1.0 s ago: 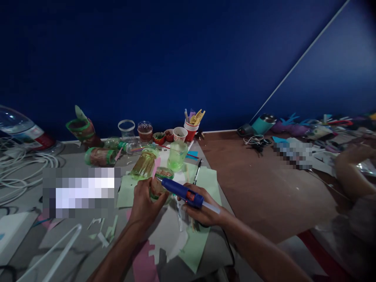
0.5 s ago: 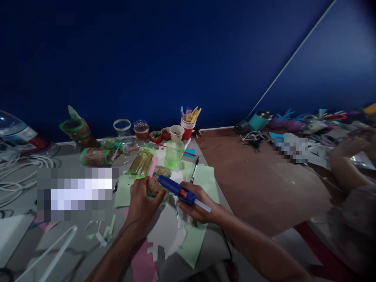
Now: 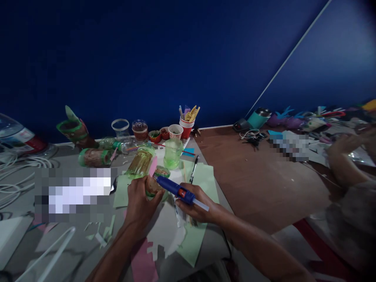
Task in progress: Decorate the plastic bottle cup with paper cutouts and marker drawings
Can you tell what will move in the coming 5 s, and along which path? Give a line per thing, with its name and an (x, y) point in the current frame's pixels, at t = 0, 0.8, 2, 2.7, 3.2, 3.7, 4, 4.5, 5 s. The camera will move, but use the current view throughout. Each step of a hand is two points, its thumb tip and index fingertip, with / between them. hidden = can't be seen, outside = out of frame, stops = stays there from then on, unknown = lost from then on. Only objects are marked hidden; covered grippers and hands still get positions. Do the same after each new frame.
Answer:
brown and green plastic bottle cup with pink paper ears: (152, 185) (151, 184) (161, 180) (168, 183) (159, 179) stops
blue hot glue gun: (177, 190) (177, 191) (199, 168) (196, 169) (199, 167) (198, 168) (195, 171) (194, 174) (194, 175)
left hand: (160, 188)/(150, 178) (159, 188)/(150, 178) (163, 192)/(143, 170) (166, 197)/(155, 176) (154, 185)/(148, 169) (155, 184)/(150, 167) (153, 183)/(150, 167) (162, 187)/(147, 169) (162, 189)/(154, 172)
right hand: (177, 202)/(181, 200) (177, 202)/(181, 200) (193, 184)/(186, 174) (191, 185)/(184, 174) (193, 182)/(186, 174) (191, 184)/(186, 175) (189, 187)/(183, 178) (189, 190)/(182, 181) (189, 191)/(181, 182)

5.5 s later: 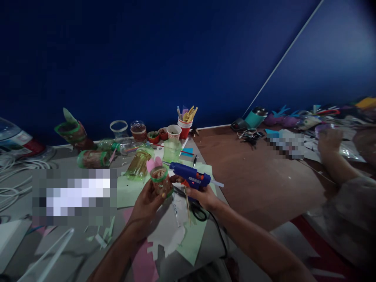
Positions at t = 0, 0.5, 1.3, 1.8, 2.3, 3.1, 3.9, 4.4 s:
brown and green plastic bottle cup with pink paper ears: (160, 180) (157, 180) (155, 180) stops
blue hot glue gun: (191, 175) (190, 176) (188, 177) (191, 172) (207, 177) (218, 177) (218, 181) (218, 181)
left hand: (167, 190)/(163, 175) (161, 187)/(161, 176) (159, 184)/(159, 175) (156, 183)/(158, 175) (159, 187)/(155, 173) stops
right hand: (185, 189)/(179, 182) (187, 193)/(181, 185) (187, 191)/(179, 186) (190, 183)/(184, 177) (211, 184)/(208, 174) (224, 183)/(222, 174) (198, 173)/(192, 173) (195, 172)/(191, 172)

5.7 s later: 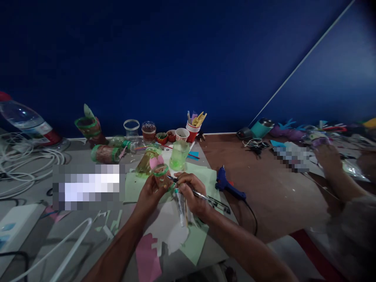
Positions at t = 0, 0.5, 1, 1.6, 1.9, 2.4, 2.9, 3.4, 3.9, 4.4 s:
black pen: (195, 193) (191, 205) (191, 205) (191, 204) (192, 205) (192, 204) (193, 203) (196, 196) stops
right hand: (180, 184)/(177, 184) (173, 192)/(169, 191) (173, 191)/(169, 190) (174, 192)/(169, 191) (174, 191)/(169, 189) (174, 190)/(170, 189) (174, 191)/(170, 189) (179, 184)/(175, 183) stops

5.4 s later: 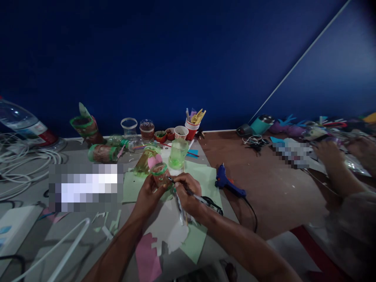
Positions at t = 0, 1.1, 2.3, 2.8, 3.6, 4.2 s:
black pen: (195, 195) (195, 195) (198, 194) (197, 198) (201, 191) (200, 181)
right hand: (178, 183)/(173, 182) (178, 183)/(172, 182) (182, 177)/(180, 167) (183, 177)/(179, 165) (182, 177)/(173, 178) (197, 165)/(188, 160)

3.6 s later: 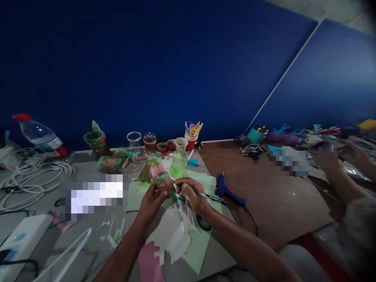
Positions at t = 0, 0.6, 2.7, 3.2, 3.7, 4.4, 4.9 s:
brown and green plastic bottle cup with pink paper ears: (164, 184) (166, 182) hidden (166, 191) stops
black pen: (198, 193) (198, 180) stops
white marker with green tip: (191, 154) (191, 154) hidden (213, 140) (178, 192) (179, 201) (193, 178)
white marker cap: hidden hidden hidden (209, 134) (167, 191) (170, 202) (138, 190)
right hand: (183, 184)/(174, 185) (197, 173)/(189, 168) unknown

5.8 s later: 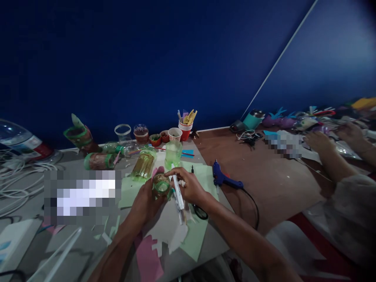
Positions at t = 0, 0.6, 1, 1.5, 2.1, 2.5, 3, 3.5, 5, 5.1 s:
white marker with green tip: (178, 190) (196, 184) (188, 190) (186, 191) (187, 190) (188, 189) (184, 192) stops
right hand: (173, 183)/(167, 175) (182, 177)/(176, 175) (174, 187)/(170, 187) (172, 188)/(167, 186) (174, 184)/(169, 184) (175, 184)/(171, 184) (172, 188)/(167, 186) (174, 183)/(170, 184) (172, 188)/(167, 187) (172, 187)/(167, 186)

